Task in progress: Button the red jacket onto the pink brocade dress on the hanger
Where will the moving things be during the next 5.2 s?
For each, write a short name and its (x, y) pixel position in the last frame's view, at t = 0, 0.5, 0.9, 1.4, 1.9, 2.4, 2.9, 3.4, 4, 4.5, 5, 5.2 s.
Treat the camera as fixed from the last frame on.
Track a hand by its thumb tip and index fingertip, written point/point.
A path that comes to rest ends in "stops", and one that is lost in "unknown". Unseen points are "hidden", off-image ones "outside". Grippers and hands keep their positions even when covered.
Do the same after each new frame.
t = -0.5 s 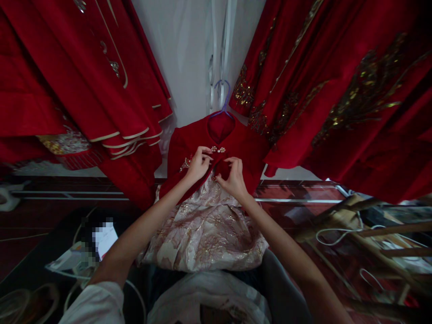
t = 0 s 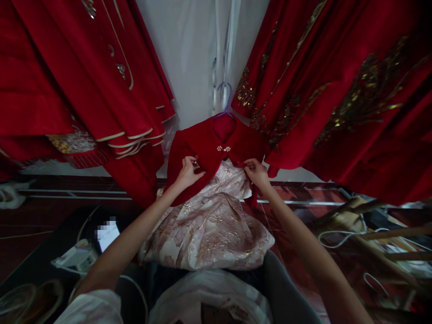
red jacket with gold clasps: (217, 155) (218, 159) (219, 164) stops
left hand: (203, 173)/(195, 161) (215, 179)/(207, 166) (197, 166)/(190, 161) (197, 163)/(194, 160) (197, 161)/(197, 160) (199, 162)/(197, 159) (198, 163)/(198, 159) (194, 162)/(194, 159) (196, 190)/(200, 187) (198, 186)/(198, 182) stops
right hand: (247, 168)/(244, 164) (242, 159)/(234, 153) (211, 169)/(203, 164) (205, 166)/(207, 162) (205, 166)/(205, 163) (203, 161)/(202, 159) (203, 160)/(202, 159) (205, 163)/(202, 160) (210, 194)/(211, 187) (205, 186)/(209, 178) (206, 184)/(206, 184) (206, 186)/(202, 185)

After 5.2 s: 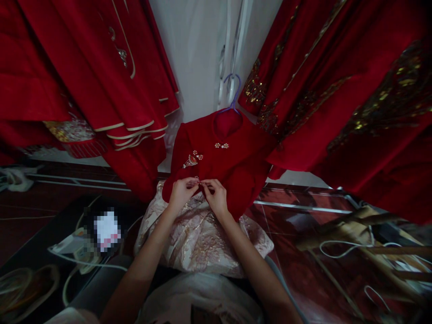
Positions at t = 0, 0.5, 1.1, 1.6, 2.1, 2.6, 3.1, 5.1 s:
red jacket with gold clasps: (219, 163) (220, 163) (220, 164) (220, 163) (220, 163) (221, 162) (221, 162) (217, 140)
left hand: (198, 185)/(200, 181) (196, 185)/(199, 179) (198, 186)/(199, 183) (200, 184)/(198, 184) (200, 186)/(199, 184) (197, 158)/(202, 154) (201, 159)/(202, 160) unknown
right hand: (206, 185)/(201, 184) (206, 184)/(203, 178) (214, 179)/(212, 175) (205, 186)/(204, 182) (204, 190)/(203, 181) (211, 187)/(210, 181) (210, 188)/(209, 182) (238, 136)/(251, 136)

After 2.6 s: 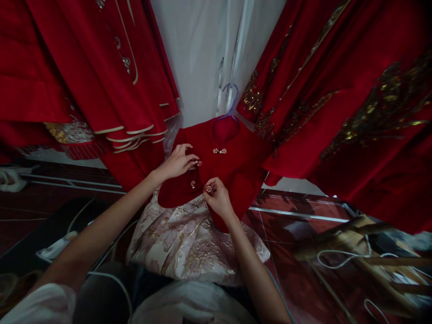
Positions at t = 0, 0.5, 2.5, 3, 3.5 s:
red jacket with gold clasps: (217, 167) (217, 167) (211, 147) (218, 144) (164, 180)
pink brocade dress: (197, 239) (197, 239) (197, 239) (201, 211) (202, 212)
right hand: (207, 192)/(206, 186) (206, 193)/(205, 187) (235, 142)/(247, 142) (255, 132)/(262, 140) (264, 142)/(263, 145)

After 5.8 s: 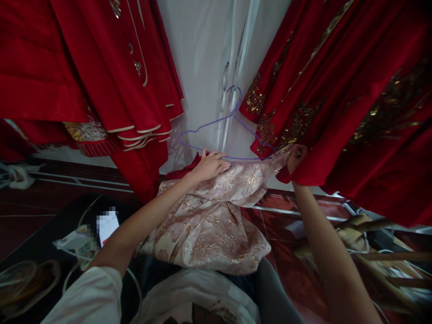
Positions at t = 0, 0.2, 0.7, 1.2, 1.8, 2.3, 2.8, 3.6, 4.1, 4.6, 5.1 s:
left hand: (228, 166)/(227, 167) (234, 168)/(232, 171) (199, 150)/(196, 150) (183, 148)/(183, 149) (194, 132)/(194, 133) (176, 146)/(178, 148) (196, 133)/(196, 132) unknown
right hand: (294, 148)/(290, 145) (283, 139)/(280, 139) (271, 134)/(274, 141) (272, 134)/(274, 141) (272, 135)/(273, 140) (271, 135)/(273, 140) (270, 136)/(272, 142) (273, 133)/(276, 140) stops

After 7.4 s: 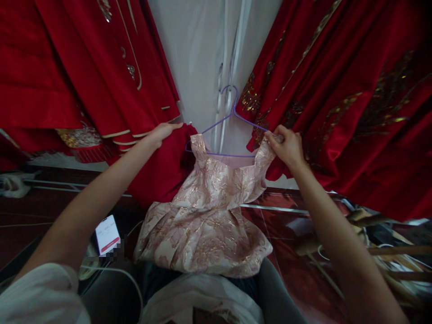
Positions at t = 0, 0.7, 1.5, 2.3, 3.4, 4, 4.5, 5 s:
red jacket with gold clasps: (167, 164) (190, 160) (188, 155) (219, 144) (225, 154) (222, 143) (224, 150) (225, 152)
pink brocade dress: (208, 210) (210, 211) (201, 234) stops
left hand: (186, 124)/(185, 129) (207, 131)/(208, 132) (206, 136)/(205, 136) (208, 136)/(205, 136) (211, 170)/(212, 169) (194, 152)/(199, 153) (204, 158)/(201, 162) (206, 155)/(205, 150)
right hand: (266, 133)/(274, 139) (246, 135)/(255, 147) (225, 143)/(225, 144) (286, 140)/(283, 132) (219, 158)/(223, 154) (281, 144)/(278, 142) (263, 167)/(258, 152) (234, 162)/(233, 152)

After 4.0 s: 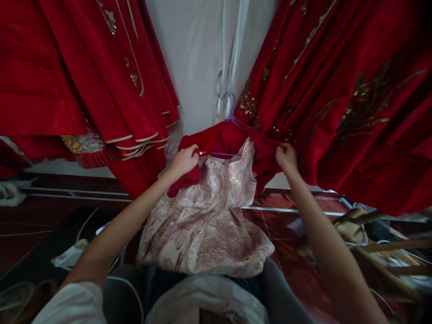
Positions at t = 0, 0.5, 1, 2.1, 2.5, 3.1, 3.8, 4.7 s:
red jacket with gold clasps: (223, 146) (225, 152) (226, 154) (225, 167) (225, 167) (223, 166) (221, 164) (220, 170)
left hand: (196, 155)/(200, 155) (206, 160)/(203, 164) (208, 157)/(206, 153) (222, 160)/(222, 159) (221, 162)/(222, 160) (212, 177)/(218, 162) (217, 196)/(218, 187) (200, 173)/(197, 164)
right hand: (279, 145)/(276, 143) (263, 167)/(258, 153) (235, 163)/(234, 154) (227, 156)/(226, 156) (224, 159)/(225, 156) (224, 181)/(226, 159) (238, 167)/(240, 169) (209, 174)/(208, 166)

